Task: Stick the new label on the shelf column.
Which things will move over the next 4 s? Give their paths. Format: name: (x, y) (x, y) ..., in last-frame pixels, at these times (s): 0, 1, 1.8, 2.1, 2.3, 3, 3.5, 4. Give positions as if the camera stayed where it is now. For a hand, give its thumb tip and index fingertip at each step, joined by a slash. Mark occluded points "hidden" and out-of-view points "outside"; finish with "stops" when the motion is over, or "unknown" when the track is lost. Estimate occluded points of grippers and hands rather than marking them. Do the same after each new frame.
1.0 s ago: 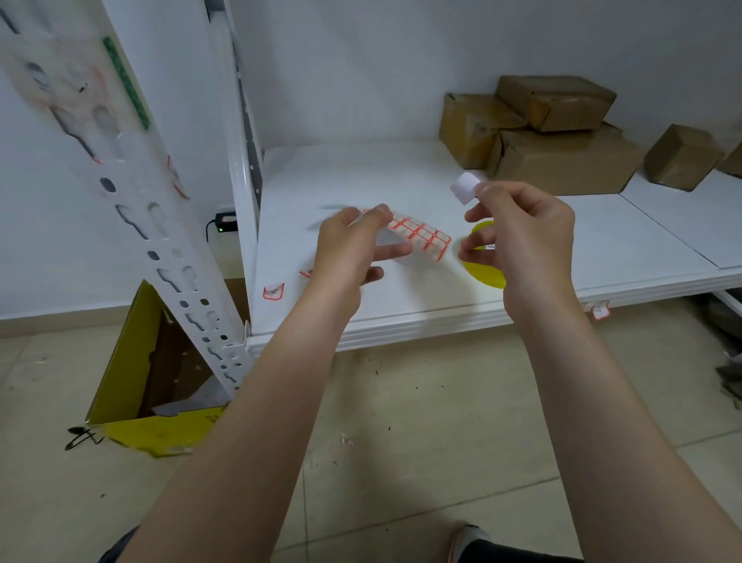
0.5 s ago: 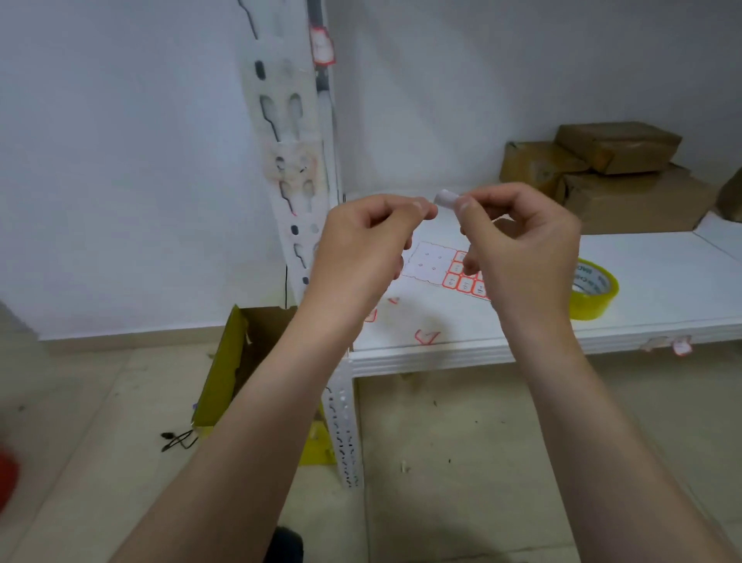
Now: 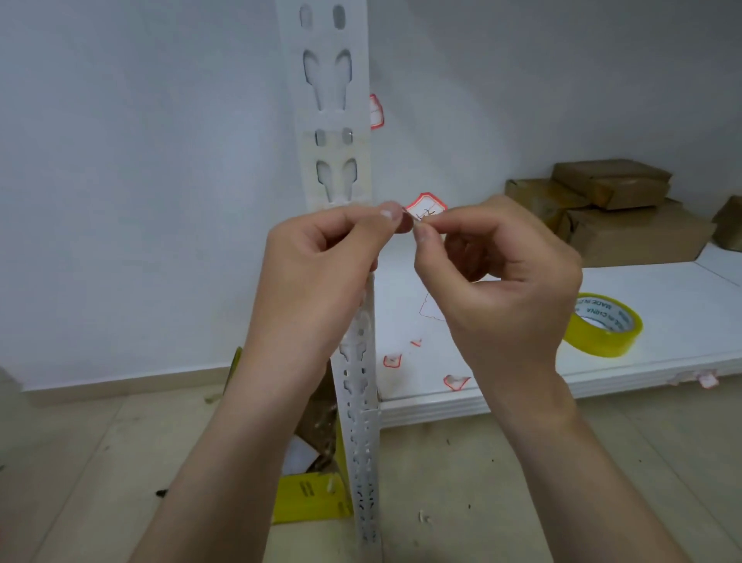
small red-bordered white label: (425, 208) (368, 198) (334, 164) stops
left hand: (389, 203)/(415, 219) (340, 203)/(352, 209) (308, 163)/(319, 176) (313, 160)/(319, 172) (313, 157)/(318, 168) (318, 151)/(321, 168) (317, 152)/(321, 172) (310, 146)/(294, 151)
right hand: (432, 225)/(432, 234) (392, 204)/(411, 202) (355, 150)/(356, 161) (355, 147)/(357, 156) (355, 148)/(357, 157) (356, 149)/(360, 162) (353, 147)/(359, 164) (359, 144)/(376, 140)

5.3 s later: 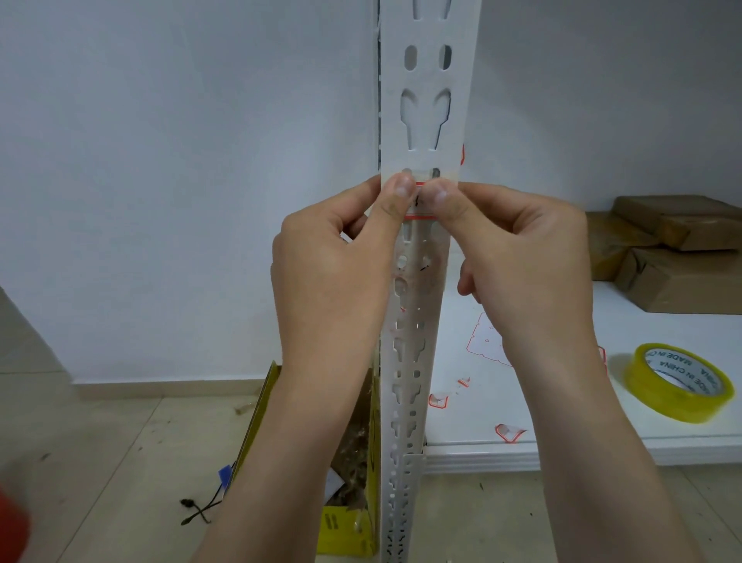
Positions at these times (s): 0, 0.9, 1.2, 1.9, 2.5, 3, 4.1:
left hand: (401, 168)/(413, 169) (397, 189)/(407, 162) (395, 205)/(396, 170) (390, 199)/(399, 168) (388, 171)/(422, 207) (384, 173)/(405, 190) (388, 197)/(389, 160)
right hand: (436, 174)/(430, 176) (445, 196)/(439, 166) (430, 204)/(427, 171) (442, 200)/(437, 168) (446, 172)/(422, 184) (451, 169)/(424, 195) (448, 209)/(435, 172)

